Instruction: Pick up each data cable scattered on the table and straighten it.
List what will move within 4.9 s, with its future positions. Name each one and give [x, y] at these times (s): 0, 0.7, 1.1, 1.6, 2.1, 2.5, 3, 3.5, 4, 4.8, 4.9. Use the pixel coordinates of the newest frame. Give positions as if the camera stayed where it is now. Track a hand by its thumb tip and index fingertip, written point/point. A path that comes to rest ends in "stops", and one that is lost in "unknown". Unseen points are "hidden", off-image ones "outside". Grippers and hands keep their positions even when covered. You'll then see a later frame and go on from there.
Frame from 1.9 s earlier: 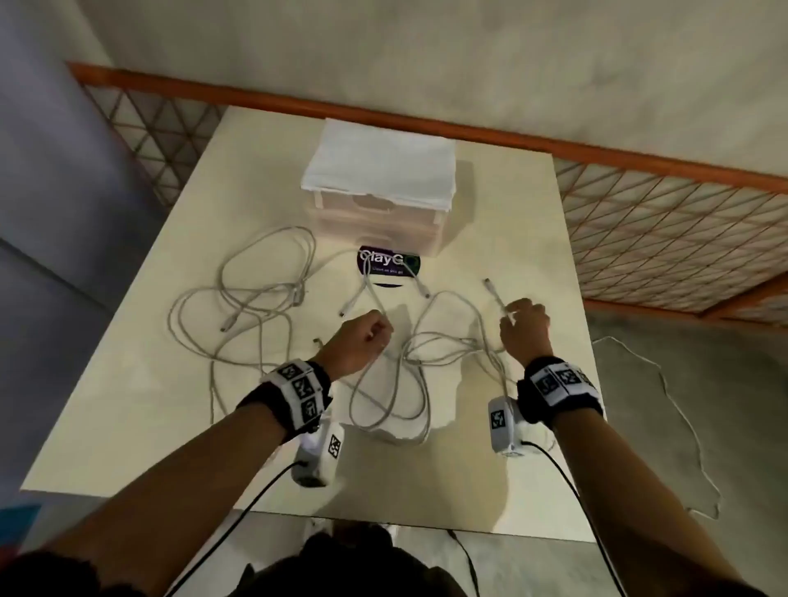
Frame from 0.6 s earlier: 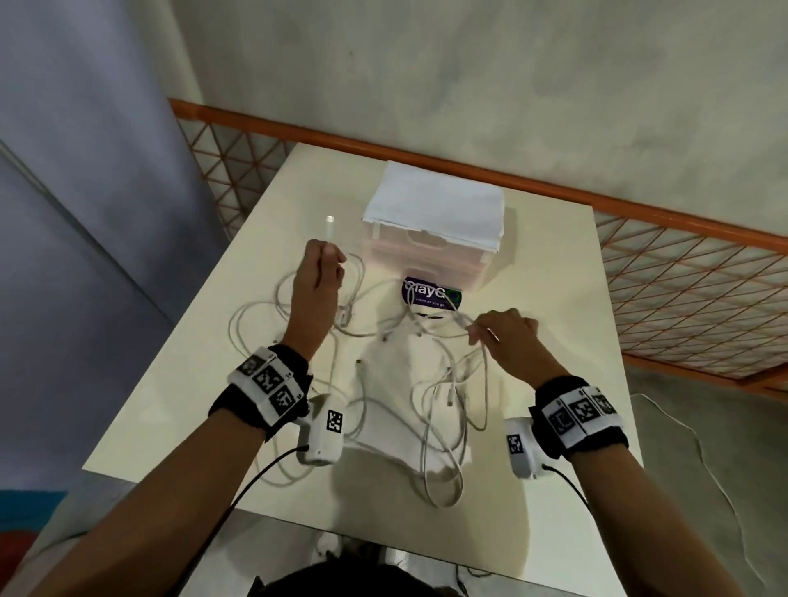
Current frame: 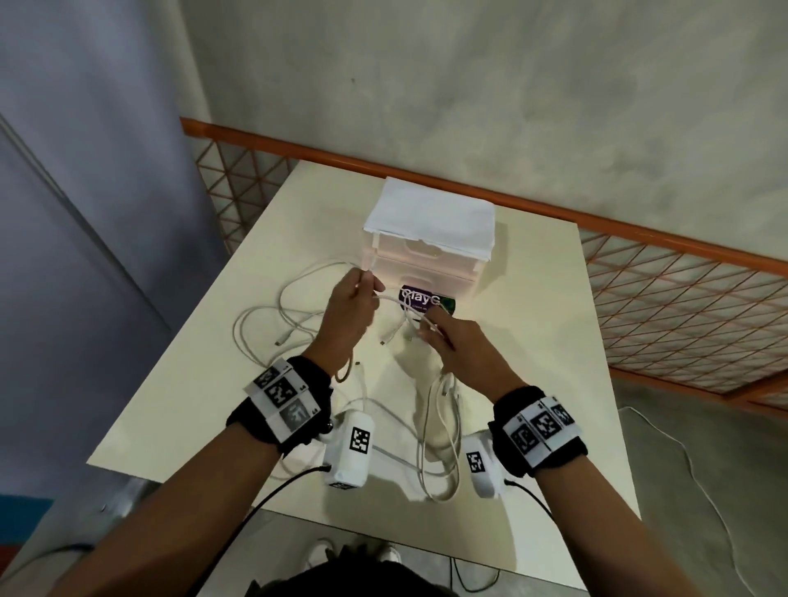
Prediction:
white data cable bundle: [396, 304] [392, 300] [404, 293] [411, 446] [327, 443] [301, 434] [356, 369] [331, 330] [381, 334] [369, 325] [384, 309]
white data cable: [437, 431] [437, 431] [437, 431] [437, 431] [389, 415] [376, 387] [366, 360] hidden hidden hidden hidden
left hand: [366, 271]/[377, 289] [320, 268]/[324, 279] [334, 264]/[332, 283] [351, 392]/[339, 412] [323, 384]/[320, 405] [298, 369]/[302, 390] [353, 311]/[369, 315] [257, 242]/[273, 251] [384, 348]/[356, 347] [331, 266]/[314, 283] [370, 265]/[365, 276]
right hand: [421, 328]/[426, 338] [432, 287]/[429, 288] [457, 310]/[464, 326] [497, 444]/[503, 455] [381, 382]/[391, 387] [372, 354]/[374, 355] [357, 334]/[369, 326] [366, 372]/[378, 392] [375, 329]/[376, 344] [428, 288]/[457, 307] [413, 280]/[440, 304]

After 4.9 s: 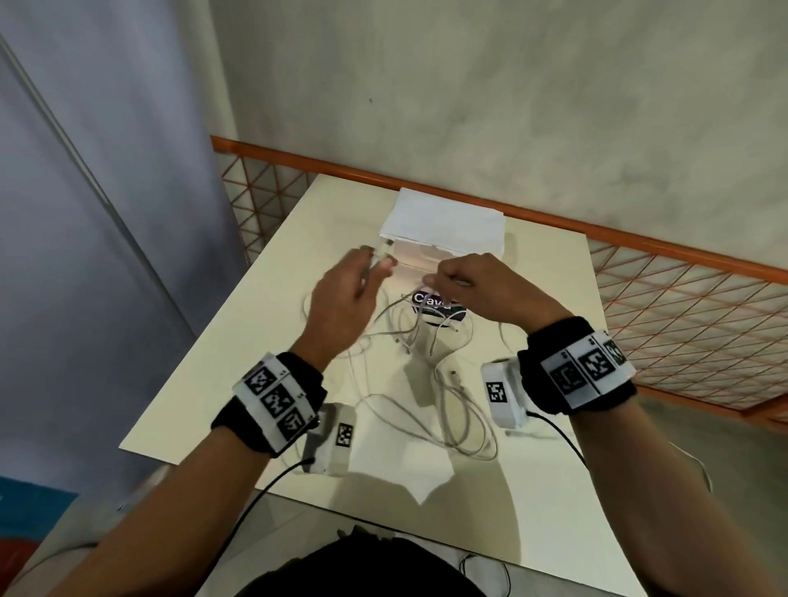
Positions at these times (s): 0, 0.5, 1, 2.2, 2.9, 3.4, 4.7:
white data cable bundle: [400, 302] [411, 266] [423, 256] [448, 298] [456, 313] [452, 449] [390, 340]
left hand: [388, 259]/[383, 272] [339, 227]/[348, 252] [323, 309]/[312, 322] [433, 311]/[446, 331] [375, 310]/[361, 315] [405, 460]/[387, 462] [400, 291]/[409, 305]
right hand: [427, 274]/[452, 298] [452, 320]/[456, 336] [474, 216]/[493, 230] [459, 294]/[471, 301] [513, 313]/[549, 326] [525, 443]/[533, 483] [416, 317]/[421, 316]

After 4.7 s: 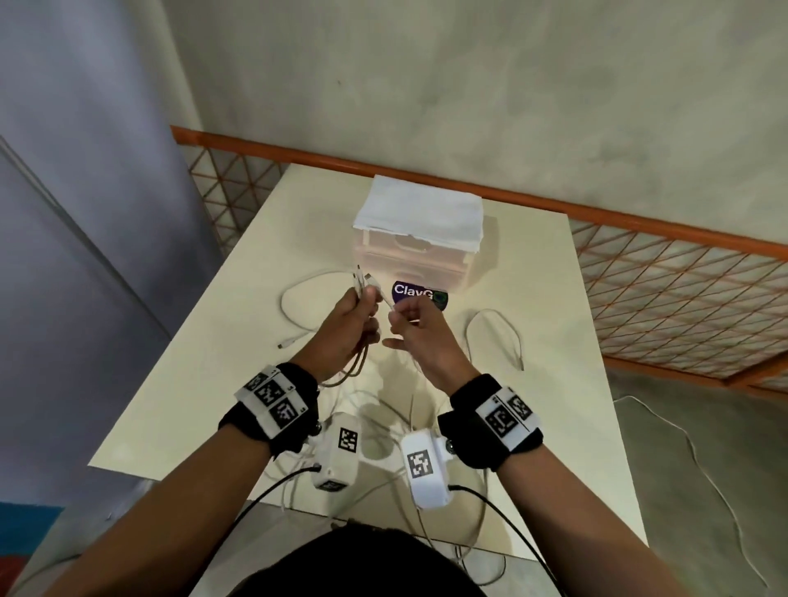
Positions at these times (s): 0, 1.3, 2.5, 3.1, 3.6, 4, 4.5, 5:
white data cable bundle: [364, 338] [384, 325] [403, 317] [410, 442] [397, 417] [379, 401] [356, 361] [340, 347]
white data cable: [412, 452] [412, 452] [412, 452] [475, 447] [472, 368] [437, 372] [383, 386] hidden
left hand: [373, 286]/[382, 301] [378, 335]/[368, 340] [338, 288]/[322, 321] [368, 419]/[339, 435] [378, 431]/[346, 444] [381, 342]/[378, 358] [369, 306]/[377, 327] [284, 235]/[295, 263]
right hand: [391, 313]/[396, 312] [383, 330]/[405, 349] [457, 356]/[494, 365] [476, 413]/[487, 410] [504, 311]/[507, 308] [432, 316]/[432, 299] [367, 358]/[390, 339] [348, 381]/[359, 398]

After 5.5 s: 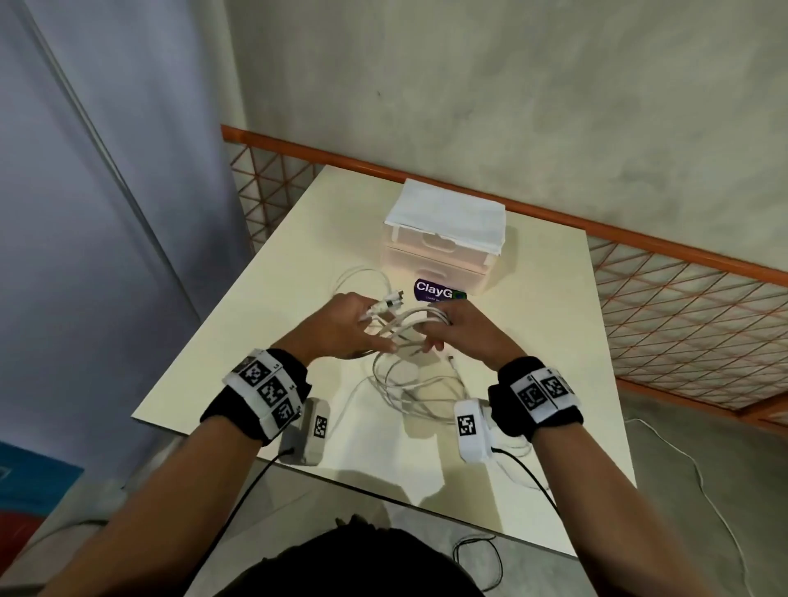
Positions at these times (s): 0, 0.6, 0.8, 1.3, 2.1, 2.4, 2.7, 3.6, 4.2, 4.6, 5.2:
white data cable bundle: [409, 322] [396, 263] [376, 254] [402, 311] [301, 396] [279, 384] [286, 351] [333, 305] [330, 286] [323, 284] [382, 259]
white data cable: [375, 310] [375, 310] [375, 310] [375, 310] [287, 353] [279, 361] [305, 336] [337, 258] hidden hidden hidden
left hand: [398, 346]/[387, 332] [349, 238]/[337, 249] [285, 214]/[275, 238] [298, 305]/[280, 313] [286, 383]/[274, 387] [255, 326]/[259, 351] [268, 290]/[273, 313] [300, 214]/[311, 237] [295, 199]/[318, 219] [229, 146]/[255, 174] [354, 256]/[346, 269]
right hand: [418, 328]/[421, 340] [419, 332]/[443, 353] [456, 347]/[473, 370] [491, 345]/[516, 343] [343, 336]/[345, 334] [332, 334]/[331, 326] [317, 298]/[316, 290] [356, 307]/[354, 300] [337, 291]/[315, 273] [357, 344]/[378, 362] [398, 308]/[424, 308]

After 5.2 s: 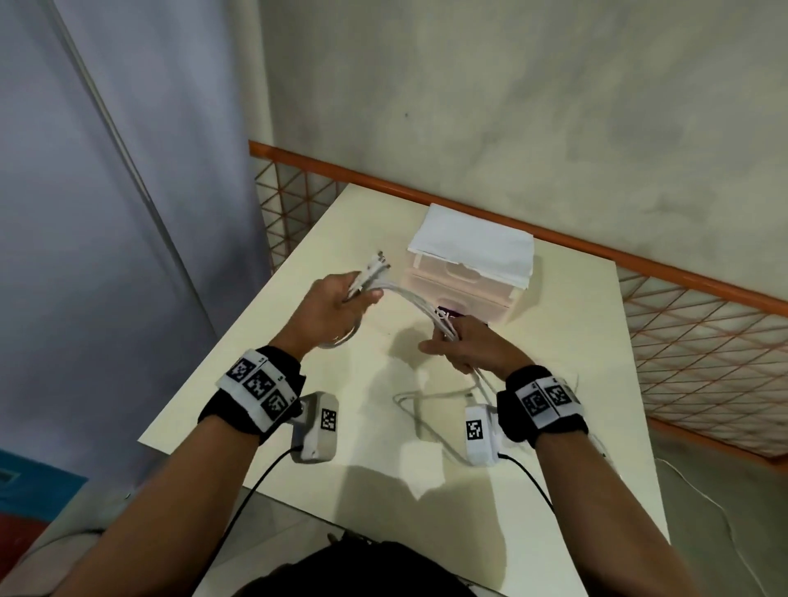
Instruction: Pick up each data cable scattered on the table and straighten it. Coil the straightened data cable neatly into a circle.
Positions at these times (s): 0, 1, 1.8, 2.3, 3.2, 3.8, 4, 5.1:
white data cable bundle: [406, 295] [472, 320] [431, 402] [426, 404] [427, 407] [430, 360] [424, 332] [458, 393]
left hand: [377, 290]/[367, 304] [446, 323]/[437, 330] [439, 314]/[436, 334] [434, 311]/[443, 343] [430, 316]/[449, 341] [439, 281]/[451, 305] [403, 243]/[415, 269] [403, 302]/[418, 302]
right hand: [420, 347]/[448, 350] [483, 365]/[499, 370] [451, 296]/[450, 294] [444, 319]/[448, 312] [450, 312]/[457, 295] [464, 286]/[423, 320] [429, 303]/[410, 346] [443, 316]/[474, 337]

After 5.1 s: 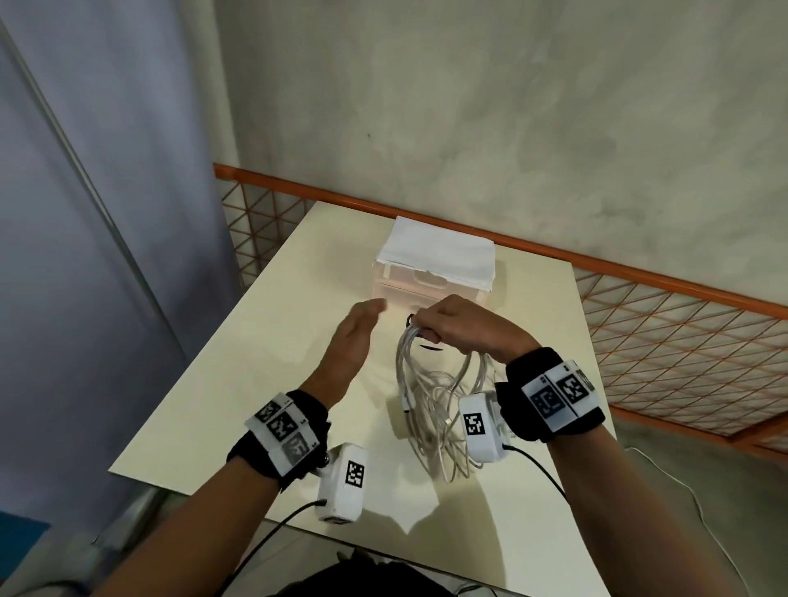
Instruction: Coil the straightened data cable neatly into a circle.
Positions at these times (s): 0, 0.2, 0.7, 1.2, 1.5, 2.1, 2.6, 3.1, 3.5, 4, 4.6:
white data cable bundle: [428, 388] [426, 366] [412, 311] [393, 349] [390, 341] [348, 362] [398, 339] [392, 347] [416, 360] [429, 345] [391, 327]
left hand: [373, 308]/[388, 308] [405, 313]/[403, 362] [377, 289]/[378, 319] [392, 309]/[416, 335] [394, 312]/[414, 332] [327, 271]/[340, 298] [399, 303]/[408, 333] [402, 311]/[397, 342] [407, 302]/[430, 382] [435, 319]/[426, 363] [398, 291]/[394, 337]
right hand: [410, 317]/[440, 335] [420, 303]/[445, 329] [436, 300]/[417, 326] [400, 329]/[403, 372] [388, 337]/[395, 384] [417, 364]/[437, 397] [416, 326]/[432, 351] [431, 325]/[458, 364] [428, 304]/[455, 329] [454, 282]/[468, 311] [415, 340]/[403, 336]

